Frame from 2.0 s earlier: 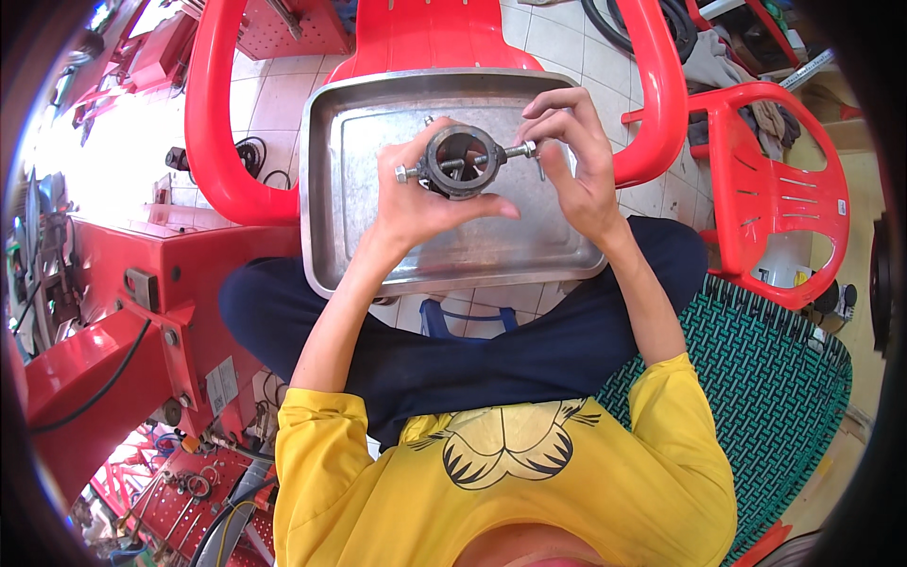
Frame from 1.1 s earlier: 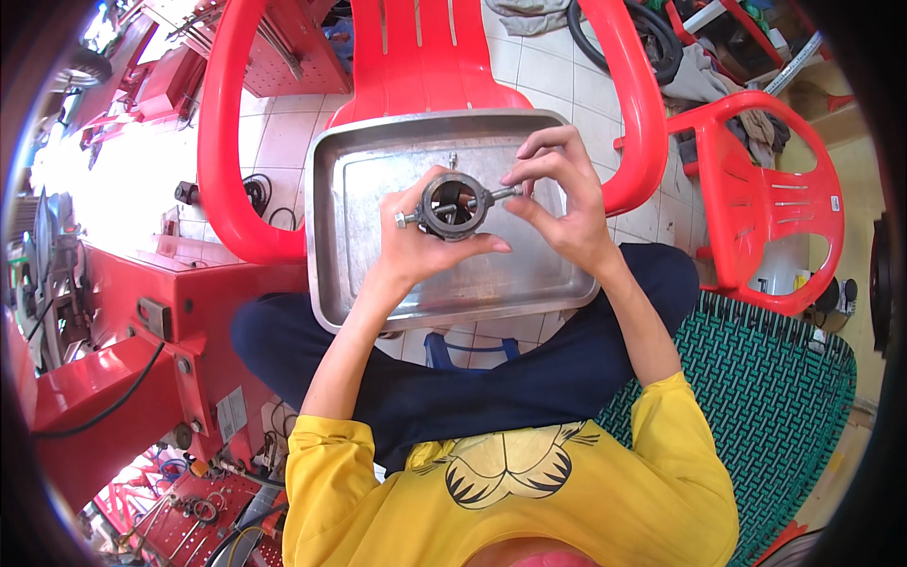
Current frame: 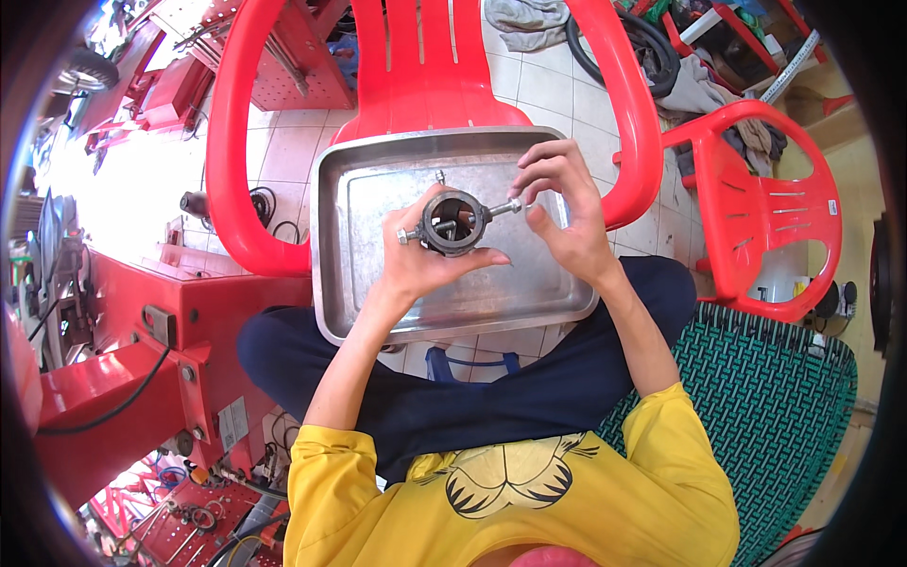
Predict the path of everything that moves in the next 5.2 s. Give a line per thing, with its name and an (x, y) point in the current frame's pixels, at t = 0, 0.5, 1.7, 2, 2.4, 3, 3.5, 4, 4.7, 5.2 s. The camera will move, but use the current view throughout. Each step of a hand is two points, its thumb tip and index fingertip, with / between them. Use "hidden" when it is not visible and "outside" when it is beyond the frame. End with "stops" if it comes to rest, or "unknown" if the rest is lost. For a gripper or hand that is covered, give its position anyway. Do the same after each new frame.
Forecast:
dark metal cylindrical collar: (452, 223) (453, 226) (467, 251) (486, 273) (494, 284) (480, 273) (492, 274) (474, 263) stops
silver hex bolt: (505, 208) (508, 212) (515, 237) (532, 261) (540, 271) (529, 262) (539, 267) (525, 252) stops
silver hex bolt: (408, 235) (408, 236) (426, 263) (447, 284) (455, 293) (442, 283) (454, 280) (435, 273) stops
left hand: (507, 257)/(467, 216) (506, 252)/(469, 217) (512, 274)/(488, 237) (526, 296)/(505, 256) (532, 302)/(512, 262) (521, 294)/(503, 256) (528, 293)/(511, 255) (517, 287)/(500, 251) (518, 287)/(498, 250) (513, 284)/(492, 248)
right hand: (507, 211)/(515, 192) (499, 219)/(506, 204) (524, 238)/(523, 228) (539, 266)/(537, 256) (546, 267)/(546, 260) (538, 262)/(545, 252) (538, 264)/(544, 249) (533, 264)/(537, 247) (539, 249)/(542, 238) (543, 252)/(549, 240)

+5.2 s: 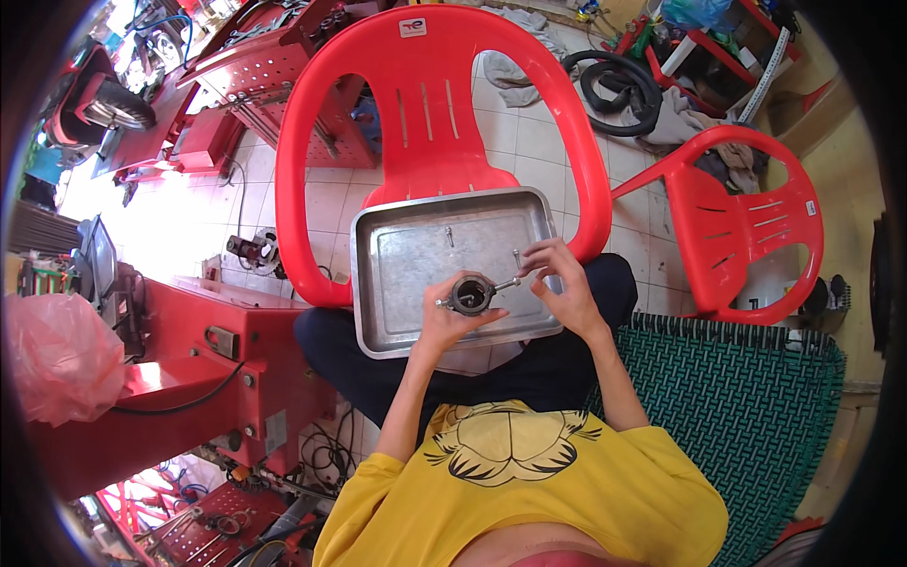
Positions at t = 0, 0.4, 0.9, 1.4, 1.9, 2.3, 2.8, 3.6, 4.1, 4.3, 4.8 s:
dark metal cylindrical collar: (471, 295) (477, 298) (474, 295) (473, 290) (475, 271) (479, 264) (469, 256) (467, 258) (475, 250) (471, 249) (467, 257)
silver hex bolt: (507, 283) (510, 288) (510, 286) (507, 279) (509, 261) (514, 255) (506, 246) (502, 249) (508, 242) (508, 239) (503, 246)
silver hex bolt: (442, 302) (448, 307) (446, 304) (444, 298) (447, 279) (451, 271) (442, 266) (439, 266) (446, 259) (442, 258) (439, 266)
left hand: (503, 309)/(486, 285) (507, 312)/(492, 289) (506, 310)/(491, 287) (503, 306)/(487, 282) (507, 291)/(491, 264) (509, 283)/(491, 261) (502, 274)/(483, 256) stops
right hand: (520, 285)/(525, 276) (519, 286)/(525, 283) (516, 287)/(518, 275) (513, 283)/(514, 270) (519, 255)/(519, 251) (520, 252)/(522, 243) (518, 242)/(519, 239) (510, 246)/(511, 240) (514, 231)/(517, 223) (512, 229)/(519, 221) (511, 235)/(510, 227)

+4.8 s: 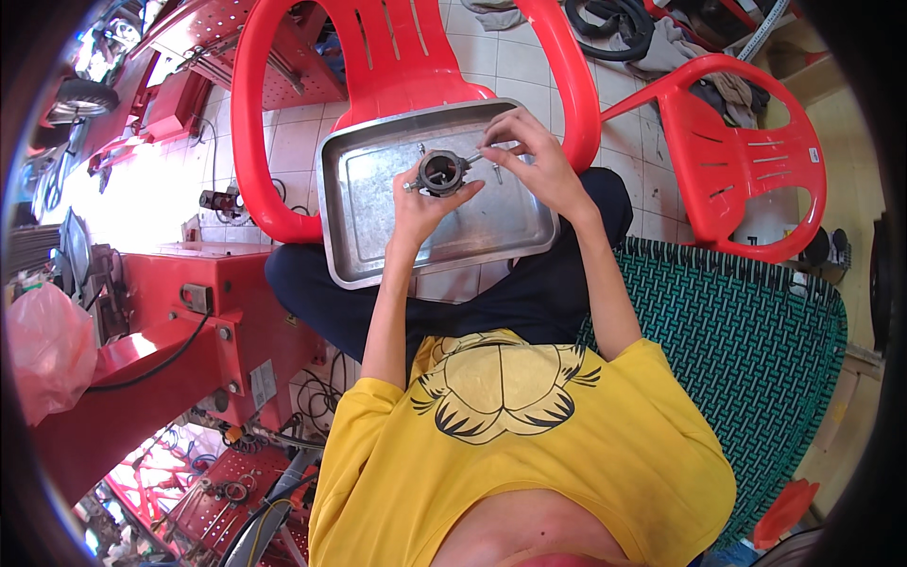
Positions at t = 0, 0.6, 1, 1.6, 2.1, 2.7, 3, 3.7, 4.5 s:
dark metal cylindrical collar: (441, 173) (440, 174) (448, 177) (449, 181) (449, 183) (455, 183) (455, 186) (442, 184) (441, 173)
silver hex bolt: (479, 157) (478, 164) (487, 163) (486, 166) (484, 170) (491, 171) (492, 173) stops
silver hex bolt: (411, 186) (410, 188) (418, 192) (419, 196) (419, 197) (424, 195) (424, 198) (411, 199) (431, 203)
right hand: (487, 144)/(487, 137) (478, 157)/(481, 151) (474, 164)/(482, 162) (480, 159)/(485, 164) (491, 161)/(491, 172) (503, 161)/(503, 158) (508, 168)/(504, 160) (497, 179)/(497, 165) (484, 192)/(483, 170)

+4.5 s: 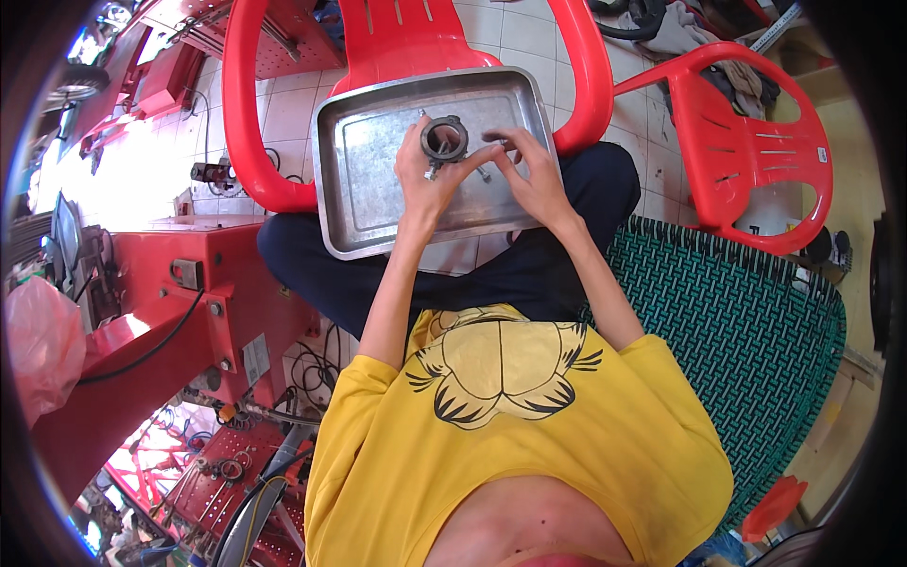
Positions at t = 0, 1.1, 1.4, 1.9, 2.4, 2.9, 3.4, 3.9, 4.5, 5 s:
silver hex bolt: (503, 145) (441, 106) stops
silver hex bolt: (432, 170) (482, 139) (492, 131) (491, 137) (489, 138) (485, 134) (485, 137) (478, 133) (487, 133) (487, 129)
left hand: (490, 148)/(450, 144) (468, 170)/(447, 128) (476, 167)/(453, 123) (478, 175)/(454, 130) (475, 174)/(451, 129) (469, 168)/(444, 130) (468, 170)/(444, 129) (462, 167)/(436, 129) (469, 167)/(443, 128) (468, 167)/(443, 131)
right hand: (488, 160)/(488, 137) (485, 142)/(488, 135) (494, 136)/(496, 126) (497, 138)/(497, 131) (490, 138)/(496, 128) (485, 136)/(487, 125) (480, 139)/(486, 126) (481, 139)/(484, 125) (485, 131)/(492, 122) (490, 136)/(495, 122)

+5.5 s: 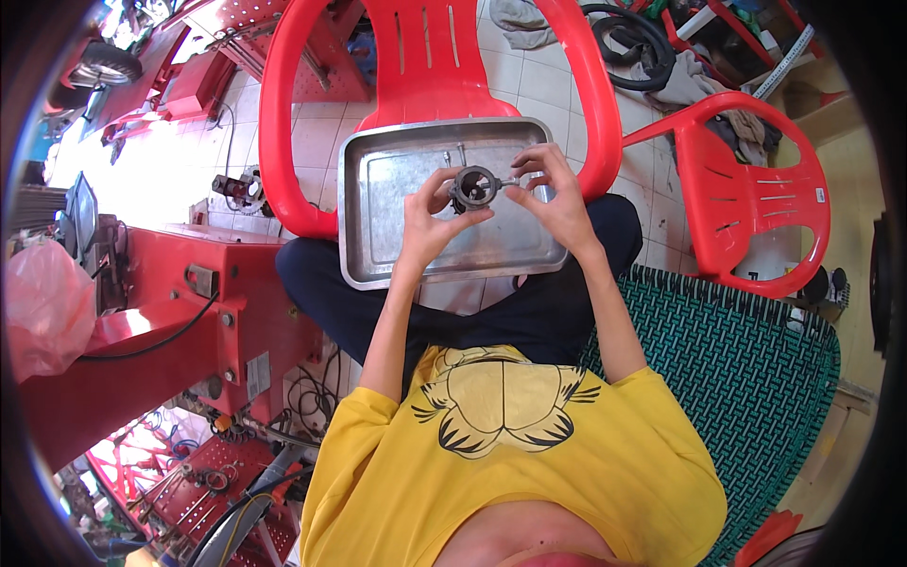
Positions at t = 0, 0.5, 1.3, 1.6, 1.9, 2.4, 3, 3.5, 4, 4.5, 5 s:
dark metal cylindrical collar: (475, 189) (482, 190) (482, 208) (479, 208) (475, 207) (464, 202) (480, 204) (479, 203) (469, 199) stops
silver hex bolt: (509, 181) (514, 186) (517, 199) (513, 202) (510, 201) (501, 195) (514, 202) (515, 199) (507, 191) (513, 197) (512, 197)
left hand: (488, 214)/(467, 177) (492, 216)/(472, 176) (495, 233)/(477, 193) (492, 233)/(474, 192) (487, 233)/(468, 189) (483, 228)/(460, 188) (492, 230)/(473, 190) (492, 229)/(472, 188) (486, 223)/(464, 184) (490, 230)/(470, 189) (488, 231)/(468, 189)
right hand: (510, 181)/(515, 173) (514, 187)/(519, 179) (518, 198)/(524, 193) (514, 211)/(520, 194) (511, 205)/(518, 192) (506, 199)/(513, 182) (512, 202)/(517, 192) (518, 195)/(521, 189) (511, 199)/(515, 193) (516, 202)/(519, 195) (519, 202)/(526, 193)

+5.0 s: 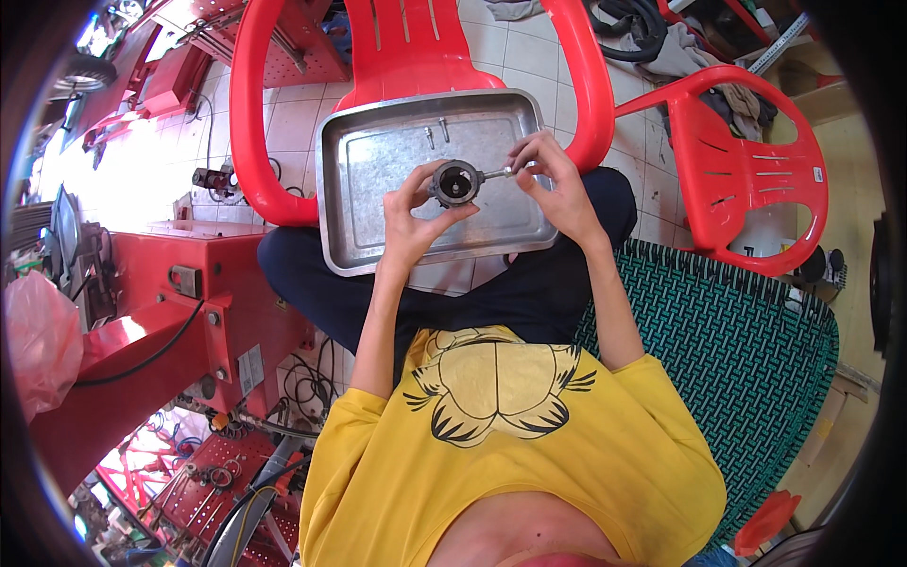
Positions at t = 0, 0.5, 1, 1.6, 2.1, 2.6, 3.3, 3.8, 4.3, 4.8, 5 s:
dark metal cylindrical collar: (455, 183) (465, 190) (474, 195) (476, 189) (474, 182) (466, 183) (473, 189) (459, 185) (468, 188) stops
silver hex bolt: (497, 173) (505, 182) (510, 190) (515, 179) (514, 175) (504, 176) (512, 182) (502, 176) (507, 179) (514, 180) (516, 182)
left hand: (473, 209)/(451, 166) (479, 215)/(460, 170) (484, 219)/(469, 176) (487, 212)/(468, 169) stops

